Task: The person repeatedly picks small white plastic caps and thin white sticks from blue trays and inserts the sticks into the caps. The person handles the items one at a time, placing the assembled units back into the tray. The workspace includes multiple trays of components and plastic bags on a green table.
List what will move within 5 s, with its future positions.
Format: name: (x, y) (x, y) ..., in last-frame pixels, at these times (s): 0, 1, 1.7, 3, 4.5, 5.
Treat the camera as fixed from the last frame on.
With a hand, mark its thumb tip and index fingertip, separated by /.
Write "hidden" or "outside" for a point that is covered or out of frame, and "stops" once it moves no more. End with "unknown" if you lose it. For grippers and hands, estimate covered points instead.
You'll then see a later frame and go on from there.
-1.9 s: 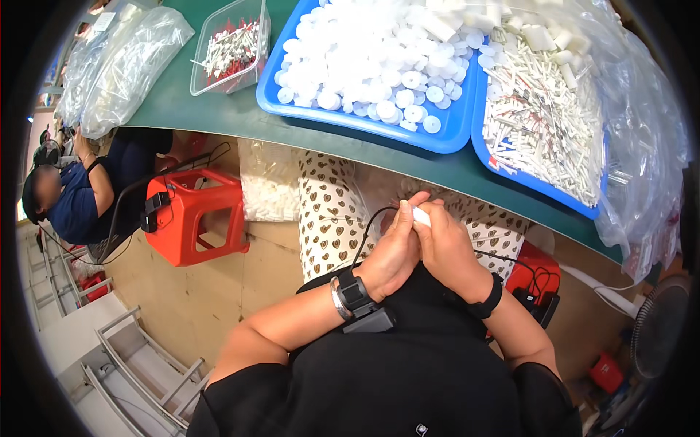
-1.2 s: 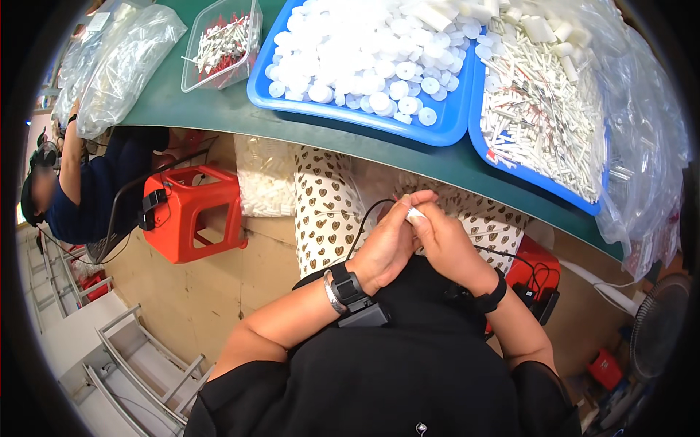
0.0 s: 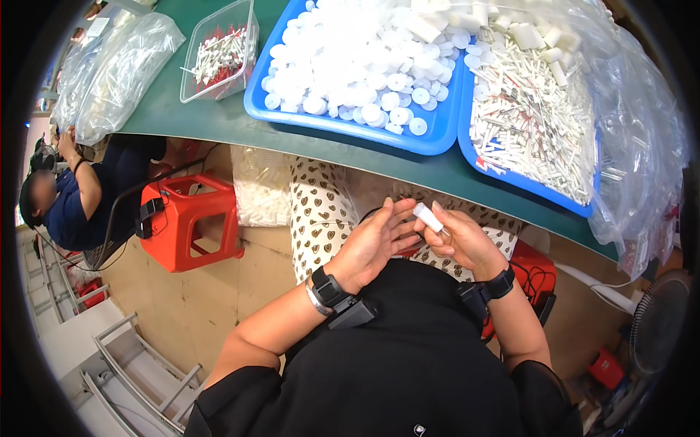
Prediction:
round white plastic cap: hidden hidden (465, 183) (451, 191) (445, 188) (440, 186)
thin white stick with wires: hidden hidden (518, 179) (507, 186) (460, 202) (462, 201)
left hand: (390, 199)/(414, 204) (420, 132)/(422, 120) (449, 173)/(464, 169) (436, 179)/(450, 174) (434, 185)/(447, 173) (429, 178)/(444, 171)
right hand: (437, 203)/(418, 227) (519, 143)/(518, 139) (515, 182)/(507, 176) (501, 190)/(497, 184) (476, 201)/(478, 191) (537, 169)/(535, 167)

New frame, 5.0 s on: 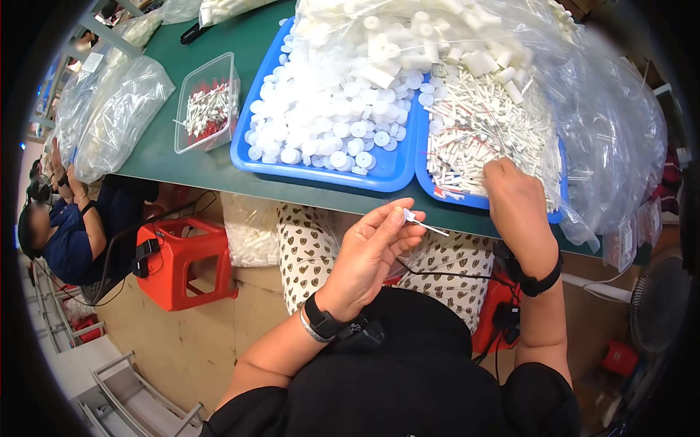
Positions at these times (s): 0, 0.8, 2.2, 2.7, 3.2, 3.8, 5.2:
round white plastic cap: (406, 215) (397, 196) (416, 195) (394, 192) (391, 205) (379, 233) (381, 238)
thin white stick with wires: (428, 226) (422, 208) (429, 202) (424, 202) (414, 222) (395, 252) (409, 268)
white foam cylinder: hidden hidden hidden hidden hidden (414, 239) (396, 254)
left hand: (394, 210)/(410, 201) (385, 191)/(401, 182) (408, 195)/(423, 178) (379, 186)/(402, 179) (374, 196)/(399, 191) (367, 230)/(381, 219) (384, 240)/(392, 231)
right hand: (500, 186)/(497, 185) (498, 184)/(496, 182) (438, 208)/(440, 199) (500, 108)/(493, 95) (513, 88)/(519, 93) (425, 241)/(407, 233) (548, 159)/(547, 158)

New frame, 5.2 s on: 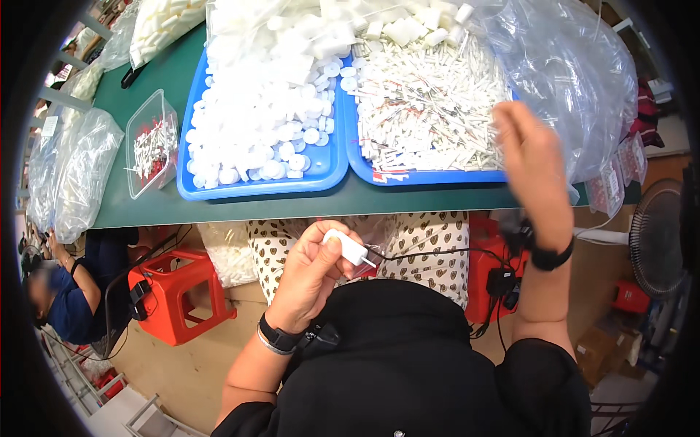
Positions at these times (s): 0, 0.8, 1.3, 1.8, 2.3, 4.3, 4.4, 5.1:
round white plastic cap: (331, 237) (328, 234) (325, 235) (351, 256) (343, 250) hidden hidden hidden
thin white stick with wires: (367, 262) (373, 238) (367, 230) hidden hidden hidden hidden hidden
white foam cylinder: (351, 250) (355, 236) (352, 231) (367, 251) (358, 246) (358, 247) (358, 243) hidden
clear plastic tube: hidden (393, 235) (377, 234) (375, 251) (363, 247) (360, 248) (361, 244) hidden
left hand: (333, 239)/(343, 227) (340, 219)/(356, 226) (337, 223)/(348, 219) (383, 260)/(387, 219) (337, 232)/(365, 206) (345, 231)/(366, 227) (344, 231)/(366, 229) (277, 147)/(274, 125)
right hand: (500, 116)/(500, 115) (404, 243)/(402, 222) (380, 247)/(380, 229) (371, 259)/(364, 246) (359, 252)/(354, 235) (359, 257)/(364, 241) (358, 252)/(363, 235) (399, 109)/(395, 97)

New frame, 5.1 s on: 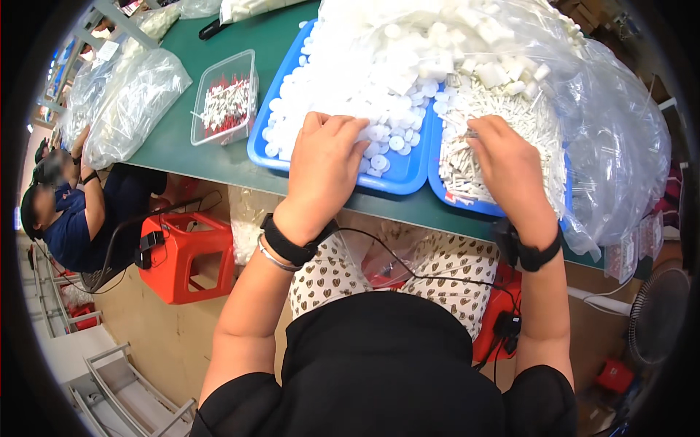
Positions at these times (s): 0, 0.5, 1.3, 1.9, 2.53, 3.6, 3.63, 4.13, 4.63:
round white plastic cap: hidden hidden (404, 221) (411, 230) (417, 233) (395, 228) (393, 227) (400, 209) (394, 208)
thin white stick with wires: hidden hidden (440, 236) (435, 242) (434, 235) (415, 246) (413, 244) (426, 222) (419, 218)
left hand: (360, 144)/(364, 124) (373, 137)/(371, 127) (388, 206)/(416, 211) (399, 216)/(418, 215) (406, 222)/(422, 219) (388, 222)/(406, 217) (382, 220)/(400, 214) (390, 203)/(406, 194) (383, 202)/(401, 193)
right hand: (474, 143)/(474, 132) (462, 175)/(465, 172) (443, 243)/(451, 239) (442, 246)/(444, 235) (439, 245)/(450, 243) (475, 171)/(480, 175) (474, 169)/(478, 174) (460, 237)/(462, 234) (455, 235)/(458, 227)

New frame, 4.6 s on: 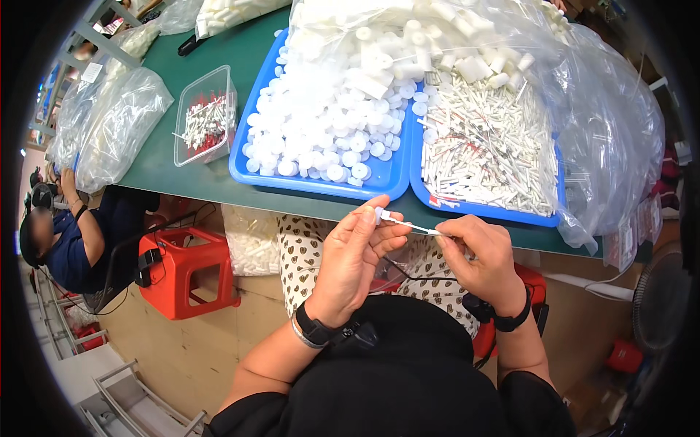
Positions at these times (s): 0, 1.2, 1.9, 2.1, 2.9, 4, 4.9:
round white plastic cap: (378, 215) (401, 227) (374, 209) (368, 210) (397, 250) (386, 242) (376, 236)
thin white stick with wires: (405, 224) (418, 228) (396, 226) (388, 226) (407, 269) (419, 271) (417, 248)
white foam cylinder: (370, 85) (370, 85) (373, 88) (365, 85) (419, 242) (406, 257) (402, 243)
left hand: (367, 211)/(386, 199) (396, 234)/(405, 210) (359, 203)/(384, 195) (352, 204)/(378, 195) (398, 253)/(406, 238) (395, 239)/(398, 238) (391, 225)/(395, 236)
right hand: (443, 239)/(445, 231) (423, 206)/(408, 230) (382, 98)/(390, 94) (372, 100)/(384, 92) (428, 223)/(405, 236) (530, 165)/(530, 156) (500, 190)/(506, 171)

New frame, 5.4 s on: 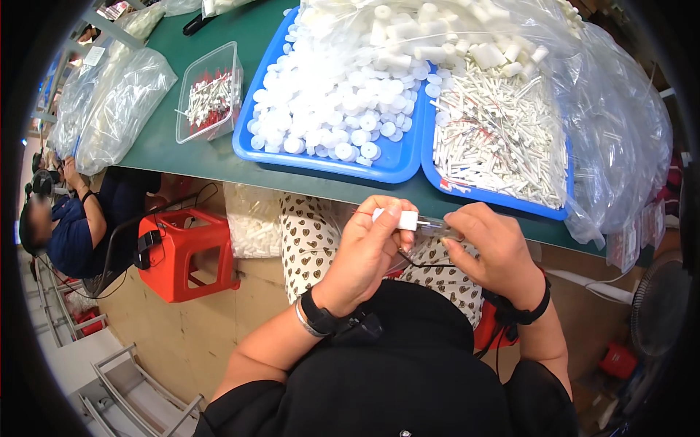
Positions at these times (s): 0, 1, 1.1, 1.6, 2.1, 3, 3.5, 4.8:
round white plastic cap: (378, 215) (389, 231) (393, 233) (398, 233) hidden hidden hidden hidden
white foam cylinder: (406, 221) (409, 230) (412, 233) (415, 235) (400, 240) (398, 242) (398, 255) hidden
clear plastic tube: (437, 227) (429, 232) (430, 236) (422, 237) (403, 242) (401, 244) (401, 258) hidden
left hand: (390, 204)/(402, 209) (409, 228)/(414, 220) (411, 230)/(420, 218) (393, 213)/(425, 197) (386, 218)/(418, 211) (376, 224)/(409, 220) (385, 230)/(411, 232) (374, 153)/(376, 143)
right hand: (451, 242)/(454, 221) (424, 245)/(429, 222) (425, 245)/(428, 225) (408, 244)/(415, 220) (396, 248)/(403, 235) (395, 243)/(389, 246) (397, 245)/(388, 267) (512, 160)/(520, 159)

